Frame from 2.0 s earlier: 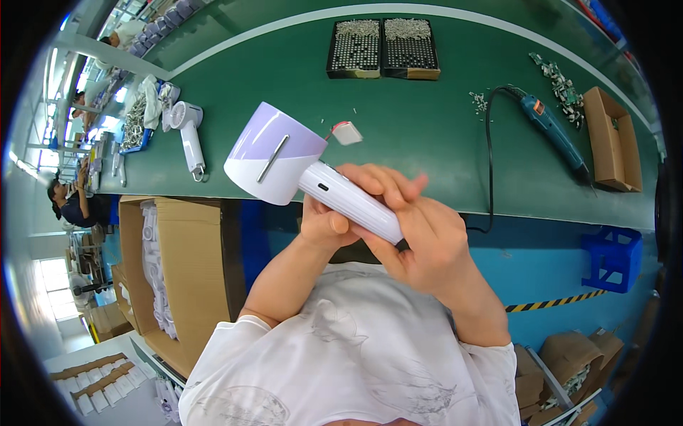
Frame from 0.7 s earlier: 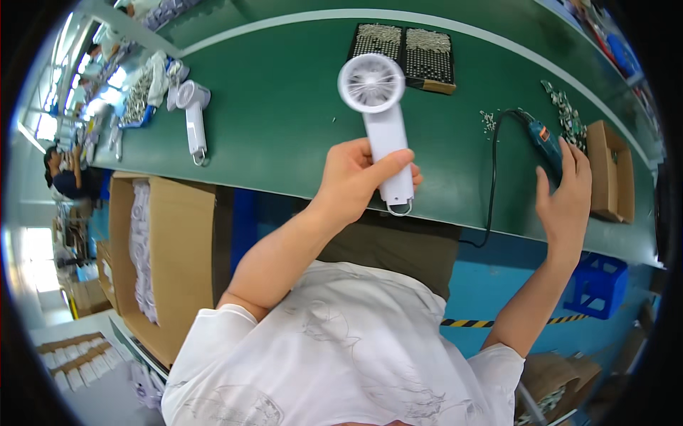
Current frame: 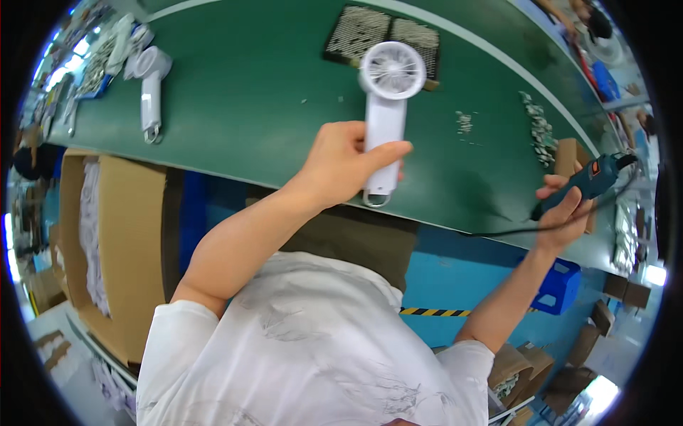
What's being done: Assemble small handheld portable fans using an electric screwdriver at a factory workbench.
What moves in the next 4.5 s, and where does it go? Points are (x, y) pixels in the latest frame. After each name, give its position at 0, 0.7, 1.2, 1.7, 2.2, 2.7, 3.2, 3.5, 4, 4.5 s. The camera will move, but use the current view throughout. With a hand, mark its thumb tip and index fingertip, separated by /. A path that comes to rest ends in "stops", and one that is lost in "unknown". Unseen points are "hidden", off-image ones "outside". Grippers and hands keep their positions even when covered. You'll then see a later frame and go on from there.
white and lavender handheld fan: (386, 111) (375, 117) (382, 116) (388, 119) (394, 120) (395, 118) (421, 134) (434, 140) (439, 146) (454, 161)
teal electric screwdriver: (582, 185) (542, 171) (510, 281) (454, 285) (438, 284) (443, 283) (562, 192) (537, 168) (531, 171) (529, 191)
left hand: (400, 150)/(391, 152) (391, 152)/(383, 153) (403, 152)/(392, 154) (403, 156)/(393, 156) (403, 159)/(390, 159) (406, 158)/(386, 166) (420, 175)/(394, 170) (416, 183)/(393, 176) (411, 181)/(397, 164) (413, 188)/(411, 164)
right hand: (578, 187)/(575, 163) (586, 196)/(533, 132) (529, 354)/(548, 248) (458, 359)/(468, 261) (426, 359)/(441, 263) (433, 357)/(442, 256) (560, 164)/(561, 171) (523, 173)/(543, 170) (523, 174)/(544, 170) (427, 195)/(422, 173)

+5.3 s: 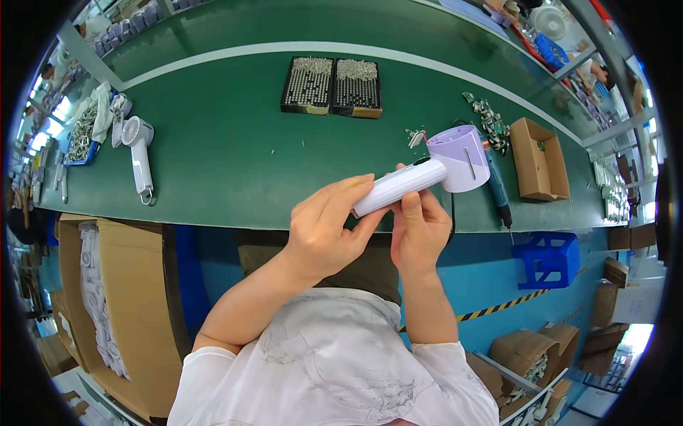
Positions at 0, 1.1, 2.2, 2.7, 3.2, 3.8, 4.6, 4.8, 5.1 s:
white and lavender handheld fan: (429, 173) (452, 111) outside outside outside outside stops
left hand: (379, 203)/(371, 182) (324, 152)/(307, 119) (289, 100)/(278, 96) (291, 87)/(281, 83) (295, 89)/(284, 90) (254, 101)/(255, 106) (236, 56)/(241, 58) (239, 57)/(244, 59) (244, 56)/(249, 57)
right hand: (403, 194)/(404, 169) (412, 153)/(420, 118) outside outside outside (443, 126)/(437, 118) outside outside outside

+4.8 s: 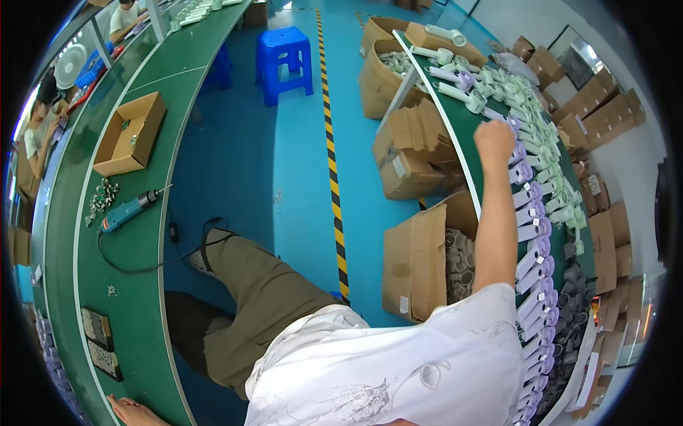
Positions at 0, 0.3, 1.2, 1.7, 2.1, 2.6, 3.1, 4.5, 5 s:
white and lavender handheld fan: hidden hidden hidden (153, 394) (148, 403) (147, 403) (148, 408) (124, 370) (122, 366)
left hand: (107, 398)/(108, 393) (106, 393)/(107, 389) (161, 378)/(167, 385) outside outside outside outside outside (160, 417)/(153, 424)
right hand: (487, 124)/(491, 131) (499, 135)/(503, 138) (311, 124)/(328, 108) (173, 394)/(151, 388) (163, 404)/(147, 394) (163, 405)/(149, 391) (173, 410)/(149, 391) (146, 374)/(129, 360) (146, 372)/(128, 358)

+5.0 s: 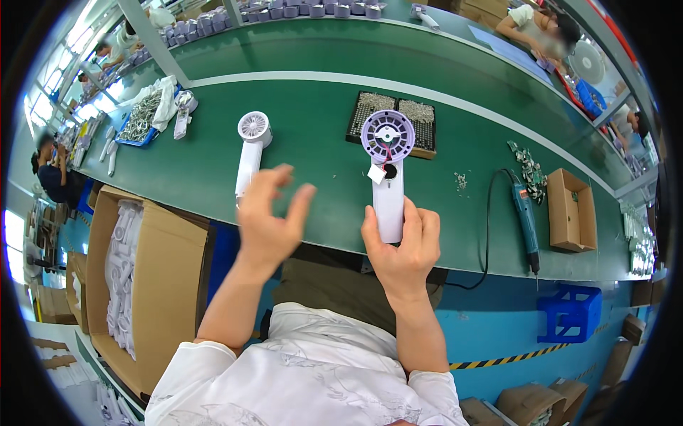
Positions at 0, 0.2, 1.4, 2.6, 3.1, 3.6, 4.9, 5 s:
white and lavender handheld fan: (388, 175) (364, 182) (362, 69) (359, 92) (358, 92) (358, 93) (304, 95) (299, 96)
left hand: (301, 190)/(289, 170) (360, 214)/(371, 200) (360, 79)/(376, 90) (355, 108)/(375, 108) (354, 109)/(374, 109) (353, 109)/(373, 109) (311, 116)/(327, 109) (300, 113)/(321, 105)
right hand: (376, 212)/(404, 199) (363, 217)/(389, 205) (361, 100)/(381, 81) (359, 125)/(378, 106) (357, 125)/(379, 106) unknown

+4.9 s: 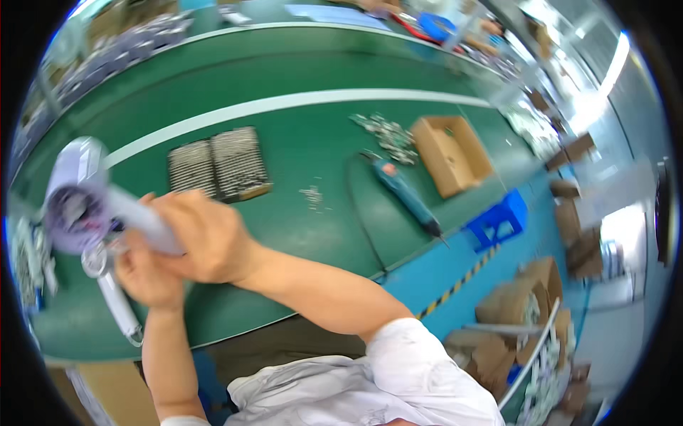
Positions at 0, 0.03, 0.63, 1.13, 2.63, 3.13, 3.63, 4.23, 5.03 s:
white and lavender handheld fan: (115, 211) (111, 216) (130, 205) (211, 145) (113, 228) (114, 233) (110, 231) (156, 188) (156, 182)
left hand: (135, 225)/(149, 200) (123, 231)/(142, 199) (131, 220)/(151, 188) (218, 183)/(221, 179) (111, 240)/(135, 198) (98, 246)/(131, 210) (105, 246)/(126, 202) (157, 208)/(180, 187) (159, 199)/(186, 181)
right hand: (158, 245)/(167, 195) (150, 251)/(160, 199) (166, 243)/(184, 190) (230, 187)/(241, 161) (173, 249)/(182, 214) (160, 249)/(174, 222) (166, 258)/(176, 217) (174, 223)/(185, 189) (178, 216)/(188, 184)

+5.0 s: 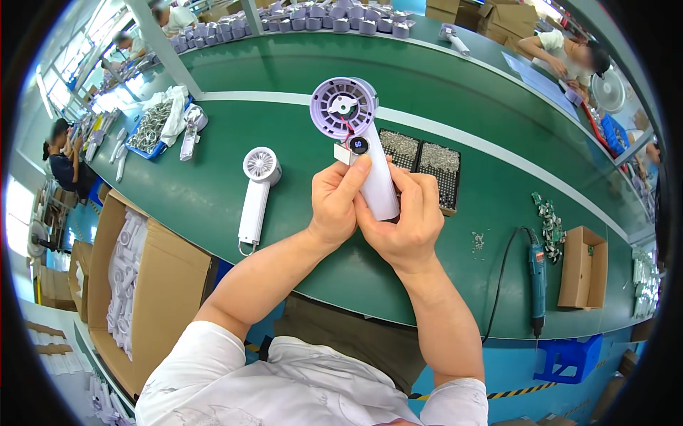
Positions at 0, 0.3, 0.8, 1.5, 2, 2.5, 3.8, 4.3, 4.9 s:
white and lavender handheld fan: (361, 147) (362, 146) (361, 146) (364, 145) (370, 143) (376, 142) (333, 126) (332, 121) (421, 181)
left hand: (355, 161)/(383, 162) (358, 160)/(386, 163) (358, 159)/(386, 161) (360, 156)/(381, 169) (361, 161)/(385, 167) (367, 160)/(390, 164) (324, 137)/(380, 133) (338, 134)/(364, 135) (402, 206)/(440, 193)
right hand: (365, 185)/(395, 166) (365, 187)/(395, 167) (366, 186)/(393, 165) (365, 185)/(392, 166) (369, 185)/(395, 163) (371, 187)/(398, 165) (363, 196)/(375, 176) (362, 194)/(381, 171) (421, 253)/(401, 244)

